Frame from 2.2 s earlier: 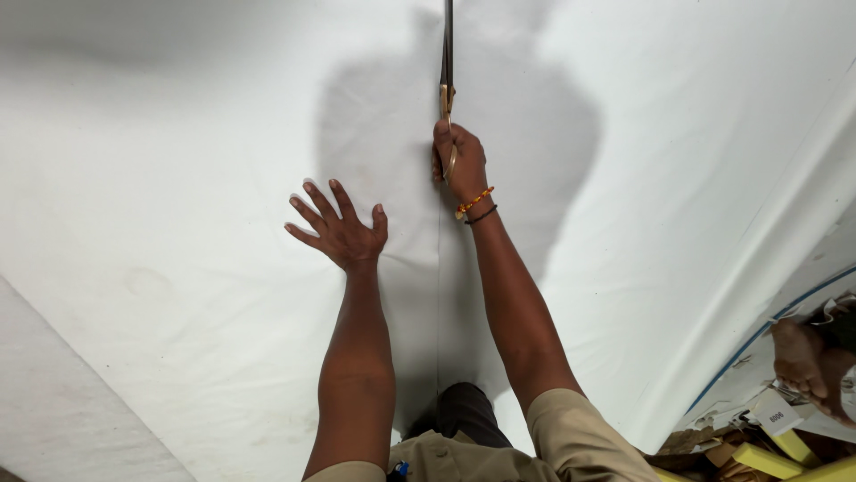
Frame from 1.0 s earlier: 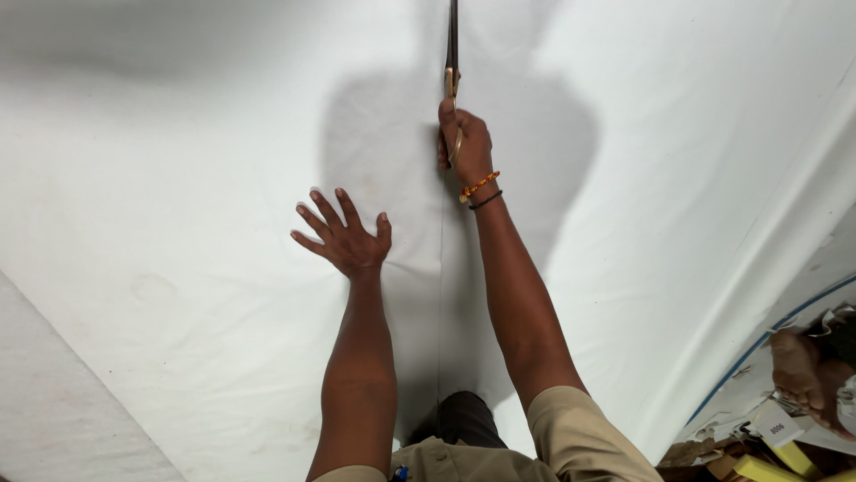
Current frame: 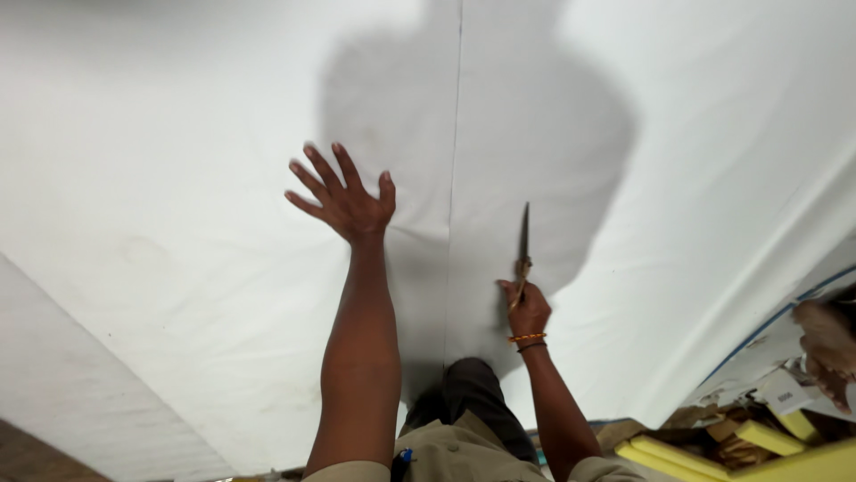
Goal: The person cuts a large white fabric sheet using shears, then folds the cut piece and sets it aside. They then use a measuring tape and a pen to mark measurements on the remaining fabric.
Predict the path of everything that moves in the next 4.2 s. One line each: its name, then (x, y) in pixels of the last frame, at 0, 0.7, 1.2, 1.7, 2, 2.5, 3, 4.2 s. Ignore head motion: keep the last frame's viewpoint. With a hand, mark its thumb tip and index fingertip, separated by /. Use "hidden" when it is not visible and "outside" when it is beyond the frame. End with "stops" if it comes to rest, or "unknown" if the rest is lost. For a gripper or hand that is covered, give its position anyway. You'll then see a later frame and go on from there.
large brass-handled shears: (523, 265) (532, 264) (532, 249) (530, 245) (548, 302) (552, 317) (556, 345) hidden
left hand: (382, 168)/(334, 143) (377, 159)/(333, 139) (385, 219)/(345, 212) (411, 380)/(363, 376) (415, 371)/(363, 369) (411, 367)/(357, 368) (395, 385)/(363, 364) (441, 439)/(436, 429)
right hand: (500, 280)/(513, 286) (504, 284)/(534, 277) (506, 274)/(536, 266) (511, 266)/(534, 254) (543, 324)/(554, 315) (541, 336)/(548, 326) (555, 359)/(554, 350) (556, 431)/(567, 429)

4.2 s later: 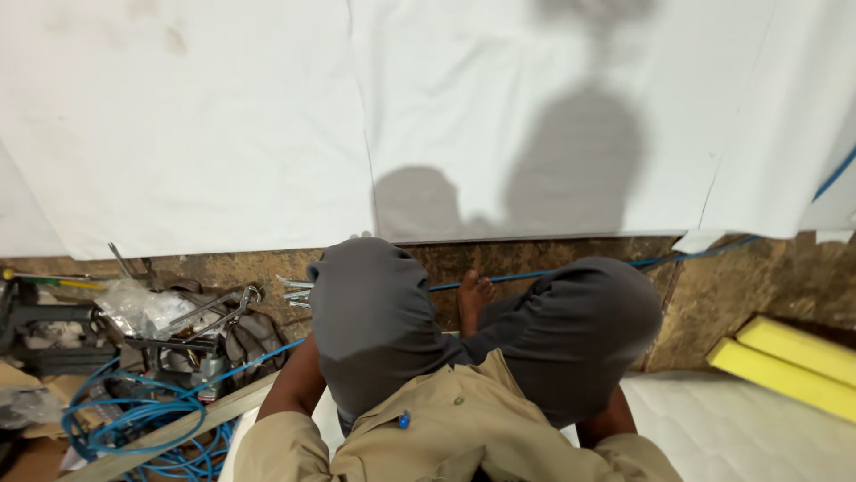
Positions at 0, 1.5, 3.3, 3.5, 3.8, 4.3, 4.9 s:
white fabric piece with beige reverse side: (535, 107) (557, 25) outside outside outside (280, 47) (273, 11)
left hand: (392, 263)/(384, 247) (400, 112)/(385, 104) unknown
right hand: (592, 287)/(611, 280) (582, 213)/(581, 204) outside (483, 195)/(485, 189) (366, 186)/(357, 178) (365, 220)/(365, 205) (391, 145)/(407, 126)

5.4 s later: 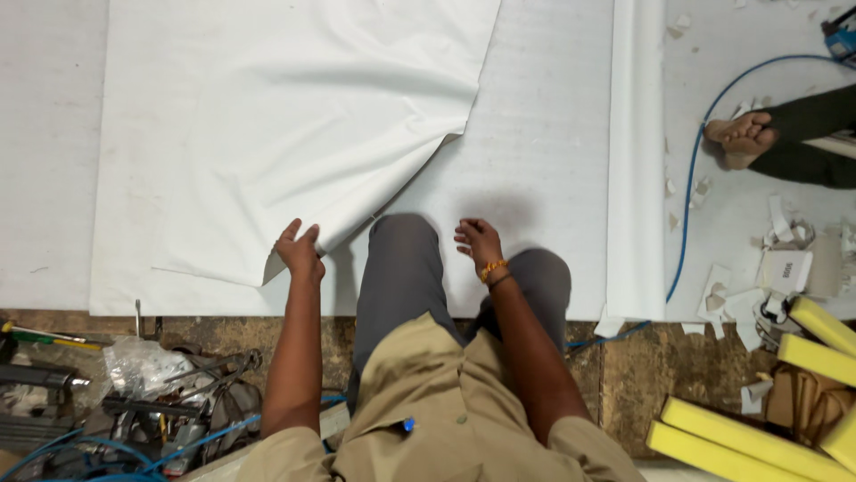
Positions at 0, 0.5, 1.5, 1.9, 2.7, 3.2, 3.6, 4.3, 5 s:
white fabric piece with beige reverse side: (328, 120) (349, 83) (356, 66) (317, 76) (308, 21) (285, 7) outside outside outside
left hand: (316, 225)/(298, 218) (285, 232)/(277, 224) (249, 229)/(222, 224) (245, 200)/(219, 209) (357, 7)/outside outside outside outside outside
right hand: (461, 220)/(459, 219) (461, 155)/(467, 156) (458, 38)/(490, 31) (347, 31)/(349, 19) (419, 23)/(428, 0) (419, 31)/(429, 7) (422, 39)/(435, 27) outside outside

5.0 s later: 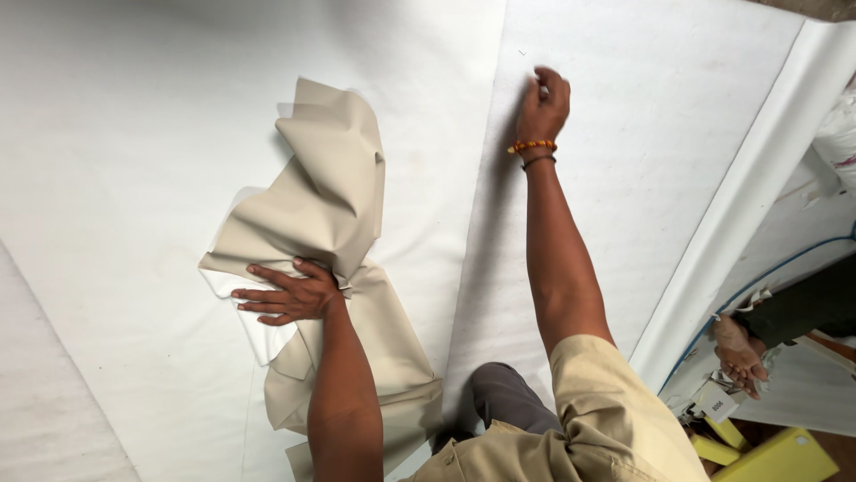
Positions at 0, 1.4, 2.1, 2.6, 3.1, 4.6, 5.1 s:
white fabric piece with beige reverse side: (334, 268) (325, 265) (326, 272) (318, 283) (346, 335) (367, 371) outside
left hand: (289, 258)/(243, 266) (288, 253)/(241, 261) (284, 254)/(239, 263) (288, 250)/(241, 263) (306, 323)/(297, 324) (349, 455)/(342, 459) outside
right hand: (534, 64)/(535, 57) (498, 227)/(503, 225) (495, 234)/(503, 226) (496, 233)/(506, 224) (496, 230)/(505, 223) (469, 211)/(485, 214) (266, 99)/(260, 59)

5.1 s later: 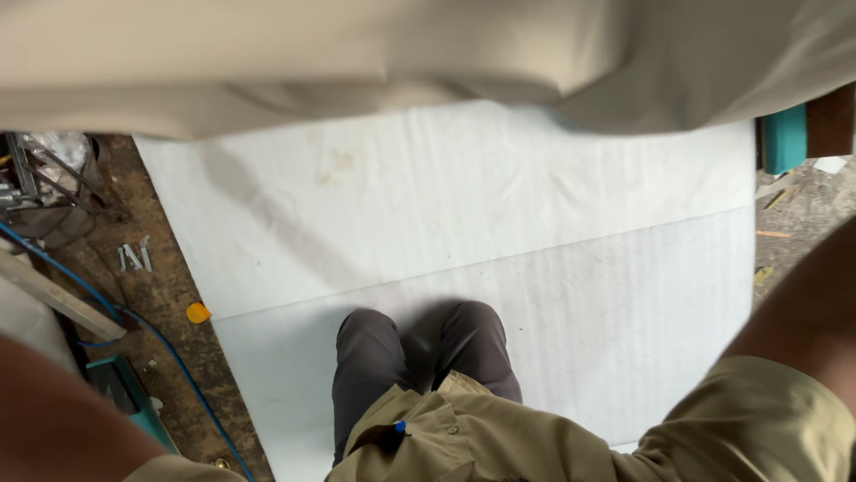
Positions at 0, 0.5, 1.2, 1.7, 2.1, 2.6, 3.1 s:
white fabric piece with beige reverse side: (428, 54) (449, 128) (439, 190) (432, 209) (436, 222) (433, 230) (423, 228)
left hand: (37, 172)/(32, 157) (77, 312)/(68, 290) (238, 278)/(224, 270) (243, 302)/(220, 296) (253, 309)/(232, 303) (258, 318)/(238, 311) (262, 308)/(238, 300)
right hand: outside outside (711, 189)/(697, 190) (707, 200)/(690, 198) (674, 208)/(662, 211) (677, 203)/(676, 209) (665, 207)/(682, 208)

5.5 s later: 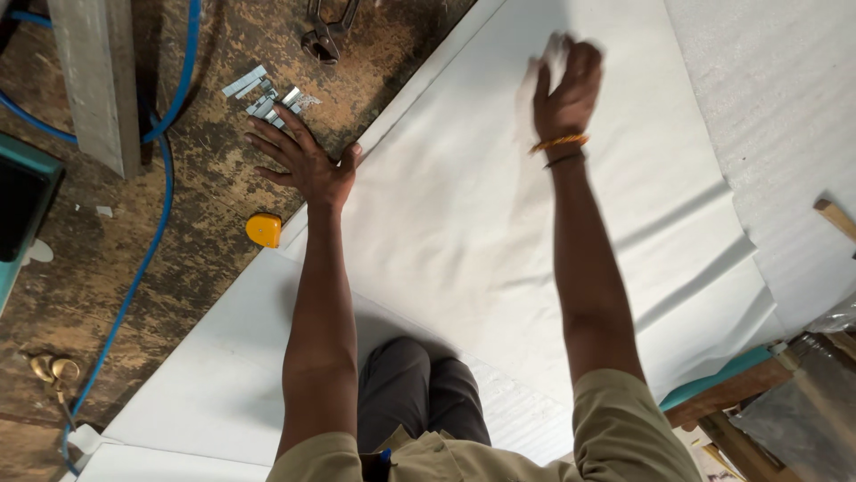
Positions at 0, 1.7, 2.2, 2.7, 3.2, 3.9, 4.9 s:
white fabric piece with beige reverse side: (562, 228) (558, 202) (514, 233) (545, 229) (556, 242) (554, 240) (549, 234)
small yellow tape measure: (263, 230) (263, 230) (263, 230) (236, 232) (221, 252) stops
left hand: (368, 129)/(273, 95) (479, 37)/(473, 27) (356, 259)/(348, 245) (251, 230)/(238, 213) (324, 192)/(307, 190) (307, 186)/(293, 187) (297, 185)/(287, 187)
right hand: (544, 52)/(573, 20) (506, 96)/(530, 64) (525, 75)/(540, 51) (525, 302)/(531, 294) (526, 355)/(529, 366) (514, 347)/(533, 352) (512, 346)/(531, 351)

